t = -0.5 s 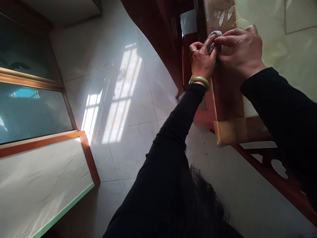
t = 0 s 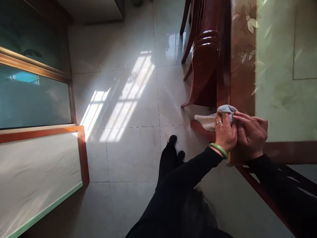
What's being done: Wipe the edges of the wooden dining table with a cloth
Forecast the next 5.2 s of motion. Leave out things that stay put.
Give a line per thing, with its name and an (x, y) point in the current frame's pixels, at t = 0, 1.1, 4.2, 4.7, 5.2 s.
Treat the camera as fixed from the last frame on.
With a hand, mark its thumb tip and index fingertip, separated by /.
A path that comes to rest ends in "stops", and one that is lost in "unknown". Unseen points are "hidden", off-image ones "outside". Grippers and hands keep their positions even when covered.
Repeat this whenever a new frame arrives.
grey cloth with blue trim: (221, 115) (217, 106) (199, 136) (201, 120) (224, 141)
left hand: (237, 120)/(232, 110) (237, 103)/(230, 95) (203, 126)/(209, 121) (197, 119)/(201, 106) (215, 149)/(226, 151)
right hand: (240, 124)/(232, 118) (239, 128)/(239, 118) (200, 135)/(205, 131) (207, 146)/(210, 147) (226, 158)/(234, 152)

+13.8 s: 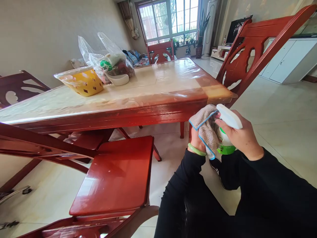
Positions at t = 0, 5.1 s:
grey cloth with blue trim: (208, 129) (155, 136)
green and white spray bottle: (227, 134) (157, 65)
left hand: (198, 112)/(213, 108) (139, 129)/(140, 137)

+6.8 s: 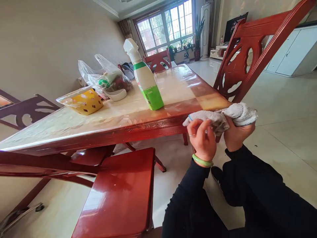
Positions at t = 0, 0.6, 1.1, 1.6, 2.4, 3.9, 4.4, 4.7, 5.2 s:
grey cloth with blue trim: (224, 118) (172, 125) (193, 120) (195, 125) (204, 129) (199, 122) (196, 123) (207, 123) (195, 127)
left hand: (206, 126)/(208, 122) (174, 132)/(166, 124) (190, 124)/(190, 121) (191, 125)/(183, 123) (188, 131)/(186, 131) (203, 122)/(205, 120) (200, 121)/(201, 120) (222, 117)/(222, 118) (200, 121)/(199, 118)
right hand: (223, 113)/(233, 113) (176, 126)/(173, 124) (197, 120)/(199, 123) (203, 128)/(202, 126) (210, 129)/(199, 127) (236, 97)/(217, 104) (236, 104)/(217, 104) (234, 106)/(212, 108) (235, 105)/(216, 105)

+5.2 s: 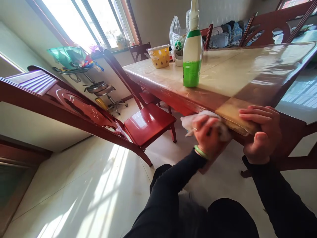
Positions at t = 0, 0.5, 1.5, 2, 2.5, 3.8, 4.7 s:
grey cloth with blue trim: (203, 124) (192, 111) (223, 136) (221, 138) (224, 141) stops
left hand: (212, 122)/(216, 120) (199, 109)/(198, 113) (229, 126)/(230, 122) (224, 126)/(225, 126) unknown
right hand: (258, 134)/(236, 118) (264, 131)/(236, 119) (240, 125)/(243, 139) (233, 124)/(252, 132) (252, 121)/(260, 136) (231, 123)/(255, 136) (236, 127)/(265, 131)

